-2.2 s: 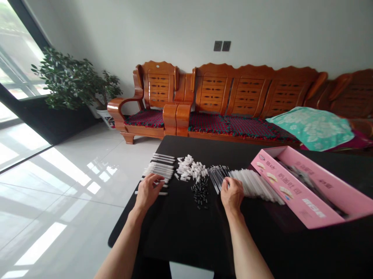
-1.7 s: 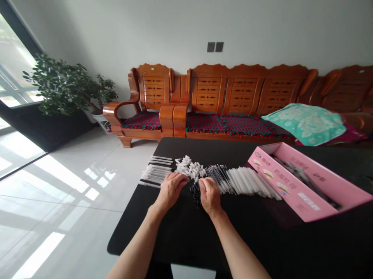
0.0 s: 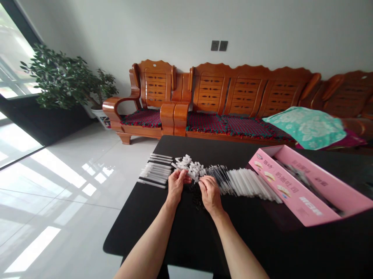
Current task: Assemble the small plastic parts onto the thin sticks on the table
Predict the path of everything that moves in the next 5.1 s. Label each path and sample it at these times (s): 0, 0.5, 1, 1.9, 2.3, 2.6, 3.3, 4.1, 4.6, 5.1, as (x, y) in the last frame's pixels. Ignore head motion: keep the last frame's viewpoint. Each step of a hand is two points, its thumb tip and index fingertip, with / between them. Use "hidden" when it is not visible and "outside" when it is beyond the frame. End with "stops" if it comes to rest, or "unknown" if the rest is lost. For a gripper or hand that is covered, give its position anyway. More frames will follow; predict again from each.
translucent white pen barrel: (186, 172) (186, 172) (186, 172) (186, 173) (177, 170) (179, 171) (173, 171) (192, 177) (192, 180) (192, 181)
left hand: (187, 170)/(188, 173) (187, 170)/(187, 174) (187, 170)/(187, 174) (187, 170)/(187, 174) (178, 168)/(180, 171) (180, 169)/(182, 172) (175, 168)/(177, 169) (187, 173)/(189, 167) (186, 172)/(189, 170) (185, 171)/(186, 174)
right hand: (201, 182)/(197, 181) (201, 182)/(198, 183) (199, 183)/(198, 182) (199, 183)/(198, 182) (203, 184)/(202, 185) (200, 183)/(198, 179) (232, 182)/(230, 184) (202, 182)/(199, 184) (197, 185)/(195, 189) (196, 185)/(195, 193)

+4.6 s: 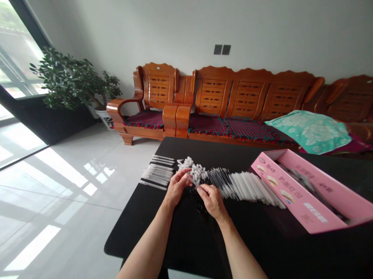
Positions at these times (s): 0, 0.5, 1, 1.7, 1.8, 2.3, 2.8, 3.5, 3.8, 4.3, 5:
translucent white pen barrel: (194, 182) (194, 184) (194, 184) (196, 185) (196, 185) (217, 180) (250, 188) hidden hidden hidden hidden
translucent white pen barrel: (153, 185) (153, 185) (153, 185) (153, 185) (153, 185) (153, 185) (153, 185) (153, 185) (153, 185) (153, 186) (184, 183)
left hand: (188, 175)/(191, 173) (187, 174)/(188, 176) (187, 173)/(189, 177) (189, 176)/(193, 177) (189, 175)/(192, 177) (191, 175)/(192, 178) (191, 178)/(187, 177) (189, 180)/(188, 174) (189, 180)/(188, 173) (161, 185)/(164, 185) (191, 183)/(195, 183)
right hand: (199, 188)/(196, 192) (198, 188)/(197, 195) (198, 187)/(197, 194) (198, 186)/(195, 193) (198, 186)/(194, 193) (217, 180)/(216, 176) (245, 183)/(244, 184) (230, 181)/(227, 179) (229, 181)/(227, 180) (226, 182)/(224, 180) (198, 188)/(194, 184)

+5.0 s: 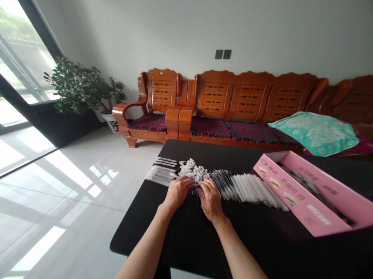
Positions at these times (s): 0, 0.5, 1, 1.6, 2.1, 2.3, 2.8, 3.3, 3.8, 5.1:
translucent white pen barrel: (186, 184) (189, 175) (188, 174) (188, 174) (188, 174) (188, 174) (188, 174) (188, 175) (185, 174) (183, 174)
left hand: (193, 184)/(197, 184) (191, 176)/(192, 175) (190, 175)/(191, 176) (190, 175)/(191, 177) (190, 174)/(191, 178) (190, 174)/(190, 178) (190, 174)/(190, 178) (190, 175)/(191, 178) (187, 174)/(188, 177) (185, 174)/(187, 174)
right hand: (200, 189)/(196, 185) (204, 186)/(200, 184) (202, 187)/(198, 186) (201, 187)/(199, 187) (201, 187)/(199, 187) (200, 188)/(200, 186) (201, 187)/(199, 187) (201, 187)/(199, 188) (201, 188)/(199, 189) (231, 184)/(230, 184)

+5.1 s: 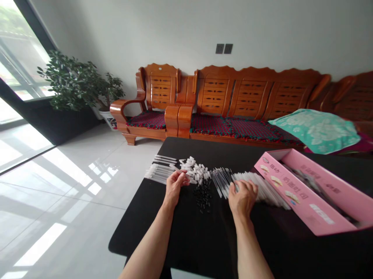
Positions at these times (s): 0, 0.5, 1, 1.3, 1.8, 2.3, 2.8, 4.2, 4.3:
translucent white pen barrel: (183, 174) (194, 181) (193, 182) (205, 179) (247, 183) hidden hidden hidden hidden
translucent white pen barrel: hidden hidden hidden hidden hidden hidden (157, 179) (167, 189) (173, 187)
left hand: (185, 173)/(187, 173) (187, 173)/(190, 171) (177, 169)/(179, 170) (185, 172)/(188, 172) (189, 177)/(186, 176) (189, 179)/(187, 177) (176, 175)/(176, 173) (182, 185)/(183, 186) (187, 184)/(188, 185)
right hand: (232, 183)/(230, 183) (201, 186)/(198, 186) (202, 187)/(200, 194) (209, 184)/(206, 183) (244, 182)/(243, 182) (242, 183)/(242, 182) (234, 182)/(233, 181) (226, 182)/(224, 181) (216, 183)/(212, 181)

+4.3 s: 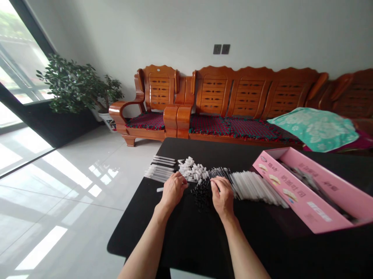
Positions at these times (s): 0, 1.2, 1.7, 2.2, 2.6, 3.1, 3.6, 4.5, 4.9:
translucent white pen barrel: (171, 187) (188, 174) (187, 174) (187, 174) (188, 173) (188, 173) (187, 173) (178, 172) (181, 172)
left hand: (186, 184)/(187, 185) (190, 174)/(191, 175) (190, 173)/(191, 176) (190, 173)/(191, 175) (190, 173)/(191, 176) (190, 173)/(191, 176) (189, 173)/(190, 175) (179, 170)/(180, 172) (185, 172)/(187, 173)
right hand: (214, 182)/(210, 181) (202, 186)/(197, 186) (201, 186)/(197, 187) (200, 186)/(199, 187) (199, 186)/(199, 187) (200, 186)/(198, 185) (200, 187)/(201, 189) (208, 185)/(206, 188) (233, 182)/(232, 185)

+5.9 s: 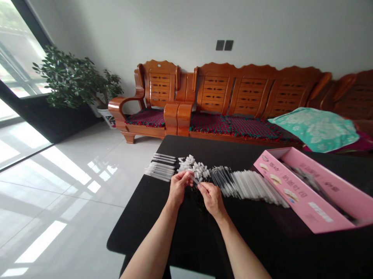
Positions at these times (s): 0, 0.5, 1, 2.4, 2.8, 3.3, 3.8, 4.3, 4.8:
translucent white pen barrel: hidden hidden hidden hidden (158, 176) (158, 178) (160, 180) (178, 180) (194, 177)
left hand: (191, 172)/(194, 174) (191, 172)/(194, 174) (190, 172)/(193, 174) (186, 174)/(183, 173) (180, 172)/(179, 174) (161, 180)/(163, 178) (165, 184)/(167, 180) (183, 181)/(185, 181) (188, 174)/(188, 174)
right hand: (200, 184)/(197, 191) (201, 184)/(198, 191) (200, 185)/(197, 192) (238, 180)/(236, 179) (231, 180)/(229, 179) (231, 180)/(229, 179) (231, 180)/(228, 179) (205, 183)/(200, 180) (206, 183)/(202, 182)

